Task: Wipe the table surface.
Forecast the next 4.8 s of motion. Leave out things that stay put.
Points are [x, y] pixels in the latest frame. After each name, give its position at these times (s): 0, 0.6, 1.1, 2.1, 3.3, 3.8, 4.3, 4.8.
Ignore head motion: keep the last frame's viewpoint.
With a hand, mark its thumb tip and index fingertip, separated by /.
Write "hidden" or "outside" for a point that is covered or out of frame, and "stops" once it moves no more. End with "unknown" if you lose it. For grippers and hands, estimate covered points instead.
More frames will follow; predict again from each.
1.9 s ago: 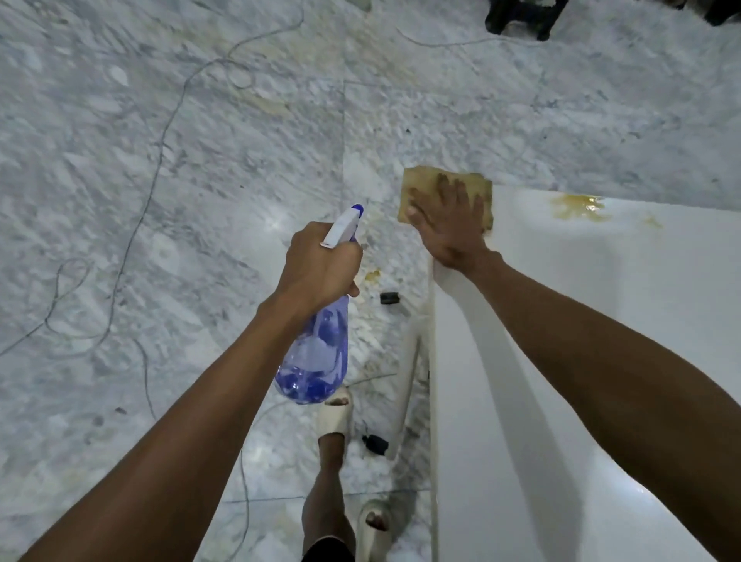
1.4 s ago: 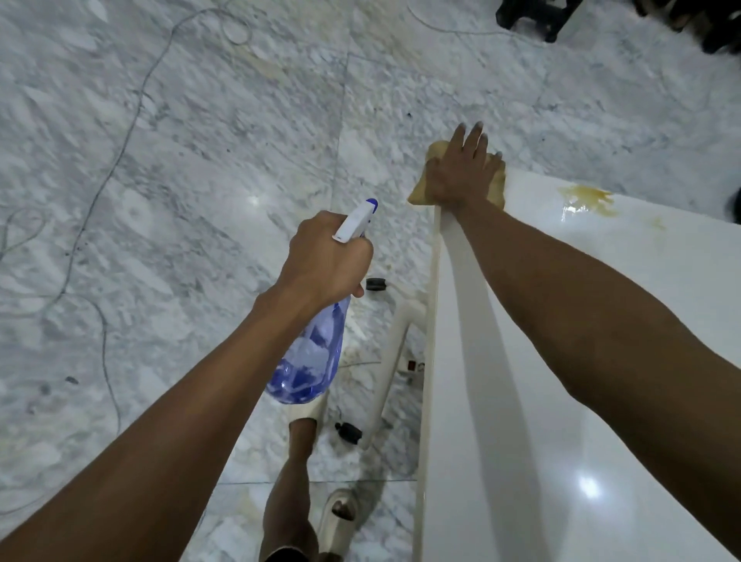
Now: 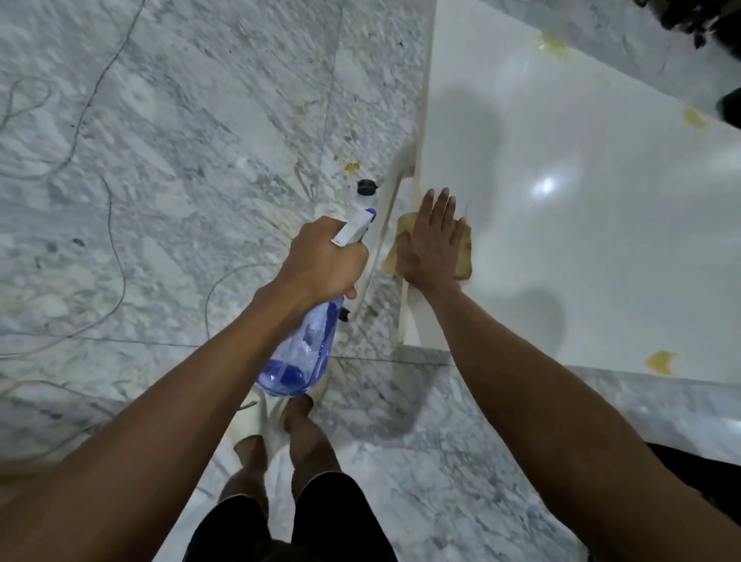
blue spray bottle: [307, 336] [263, 436] [282, 478] [318, 414] [606, 531] outside [687, 512] [631, 497]
folded tan cleaning cloth: [428, 246] [424, 318] [419, 341] [482, 300] [532, 324] [606, 431] [572, 373] [426, 317]
left hand: [350, 248]/[344, 265] [316, 350]/[311, 363] [341, 385]/[337, 393] [448, 298]/[428, 312] [609, 424]/[593, 428] [714, 550]/[708, 524] [663, 480]/[639, 465] [584, 468]/[576, 464]
right hand: [407, 235]/[433, 196] [399, 306]/[429, 266] [379, 342]/[424, 295] [540, 282]/[481, 267] [568, 275]/[496, 315] [650, 401]/[567, 433] [575, 358]/[547, 374] [449, 357]/[406, 342]

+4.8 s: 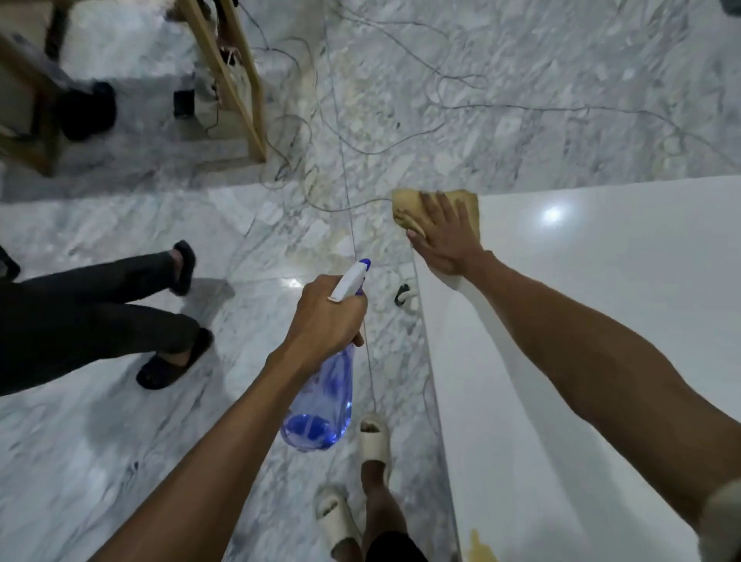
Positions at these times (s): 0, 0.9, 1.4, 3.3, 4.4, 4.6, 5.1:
blue spray bottle: [325, 386] outside outside outside hidden hidden hidden
folded tan cleaning cloth: [434, 211] [457, 337] [483, 465] outside outside outside outside
left hand: [351, 299]/[350, 313] [354, 477]/[354, 479] outside outside unknown
right hand: [407, 237]/[407, 219] [437, 361]/[430, 337] [456, 499]/[447, 453] outside outside outside unknown

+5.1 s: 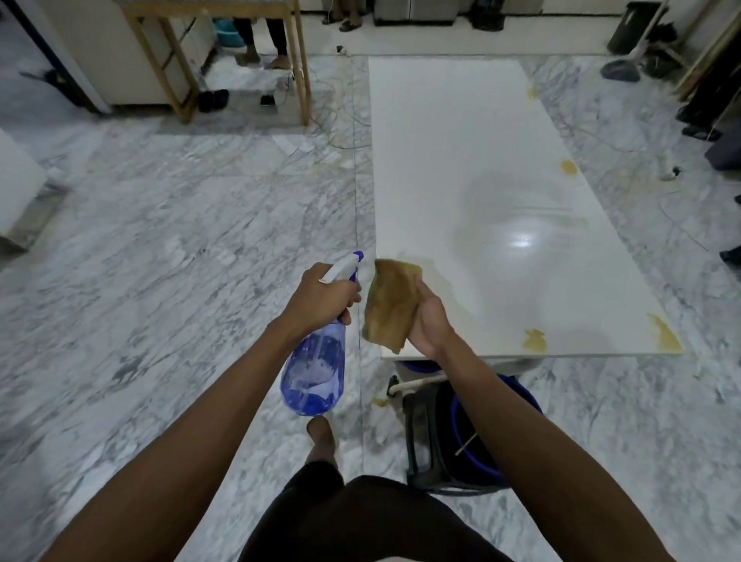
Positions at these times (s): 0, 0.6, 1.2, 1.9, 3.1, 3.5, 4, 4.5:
blue spray bottle: [317, 356] [260, 182] [280, 74] [288, 44] [321, 59] [324, 69] [317, 86] [317, 117]
folded tan cleaning cloth: [391, 304] [327, 155] [332, 57] [329, 44] [380, 72] [379, 73] [380, 93] [382, 117]
left hand: [348, 286]/[356, 296] [290, 144]/[295, 154] [299, 44]/[303, 55] [307, 22]/[307, 28] [333, 45]/[334, 50] [335, 54]/[336, 59] [329, 68]/[331, 72] [330, 98]/[332, 102]
right hand: [412, 274]/[390, 282] [347, 134]/[325, 148] [348, 38]/[333, 51] [341, 29]/[329, 39] [368, 65]/[380, 61] [368, 70]/[380, 60] [370, 88]/[382, 77] [372, 113]/[384, 100]

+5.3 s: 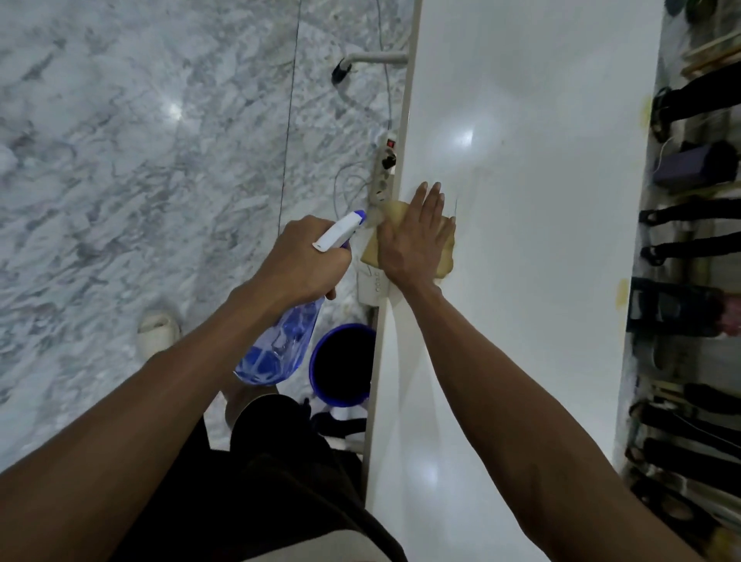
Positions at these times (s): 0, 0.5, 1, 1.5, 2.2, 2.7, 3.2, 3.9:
blue spray bottle: [286, 333] [236, 491] outside outside outside outside outside outside
folded tan cleaning cloth: [408, 240] [395, 365] [383, 478] outside outside outside outside outside
left hand: [333, 252]/[336, 261] [297, 412]/[301, 420] [301, 544]/outside outside outside outside outside outside
right hand: [387, 220]/[426, 190] [377, 347]/[416, 317] [364, 457]/[402, 428] outside outside outside outside outside

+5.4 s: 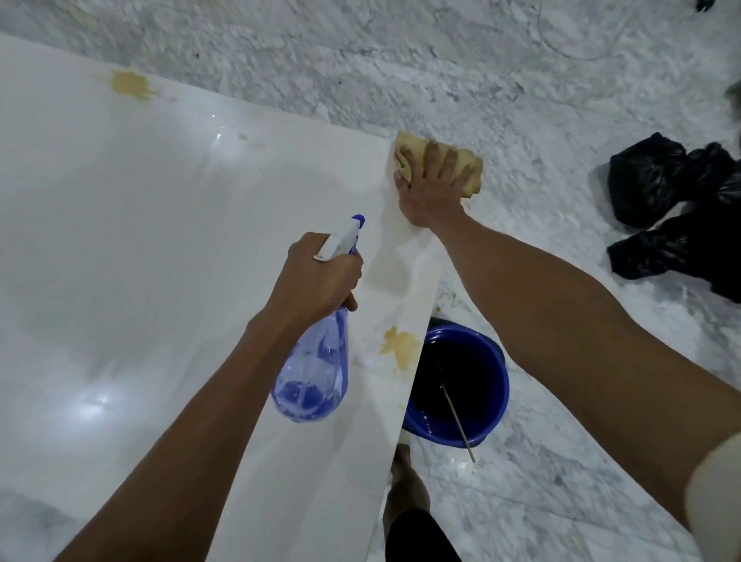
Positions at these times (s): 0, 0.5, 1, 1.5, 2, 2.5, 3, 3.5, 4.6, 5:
blue spray bottle: [316, 357] [239, 442] outside outside outside outside outside [486, 491] [397, 425] [395, 517]
folded tan cleaning cloth: [438, 165] [408, 261] [370, 383] [338, 525] outside outside [549, 535] [522, 365] [438, 203] [417, 263]
left hand: [349, 264]/[346, 272] [292, 348]/[290, 355] [234, 493]/[246, 483] outside outside outside outside [545, 398]/[528, 407] [427, 338]/[440, 349] [433, 425]/[446, 424]
right hand: [401, 175]/[412, 149] [367, 272]/[384, 245] [326, 403]/[346, 367] [288, 541]/[312, 491] outside outside outside/[545, 511] [567, 344]/[514, 343] [417, 224]/[411, 203] [398, 296]/[384, 279]

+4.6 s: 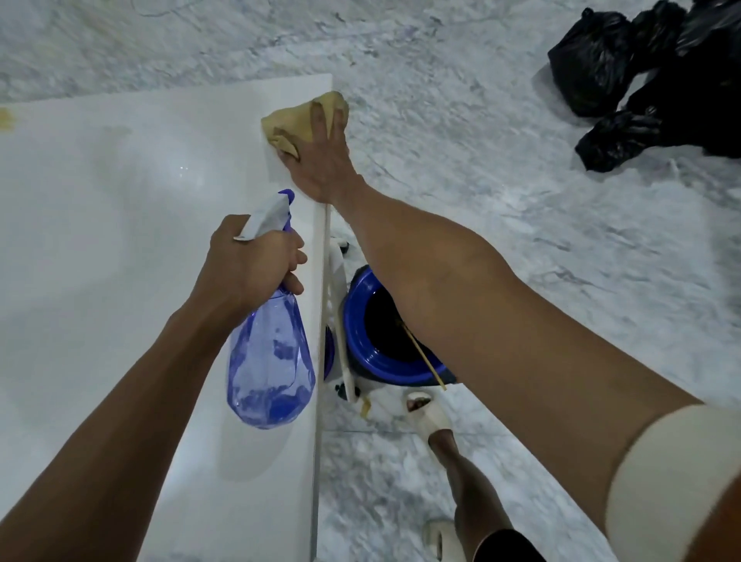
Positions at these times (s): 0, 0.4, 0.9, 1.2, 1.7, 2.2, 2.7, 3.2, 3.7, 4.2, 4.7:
blue spray bottle: [270, 345] [278, 441] outside outside outside outside outside [632, 110] outside outside outside
folded tan cleaning cloth: [303, 123] [301, 192] [301, 316] [298, 373] [287, 498] outside [607, 360] outside outside outside outside
left hand: [280, 245]/[296, 252] [297, 331]/[310, 326] [301, 480]/[319, 476] outside/[286, 555] outside outside outside outside outside outside outside
right hand: [285, 151]/[279, 134] [287, 230]/[280, 223] [288, 361]/[283, 321] [262, 439]/[258, 390] outside/[252, 523] outside [638, 271]/[537, 295] outside outside outside outside

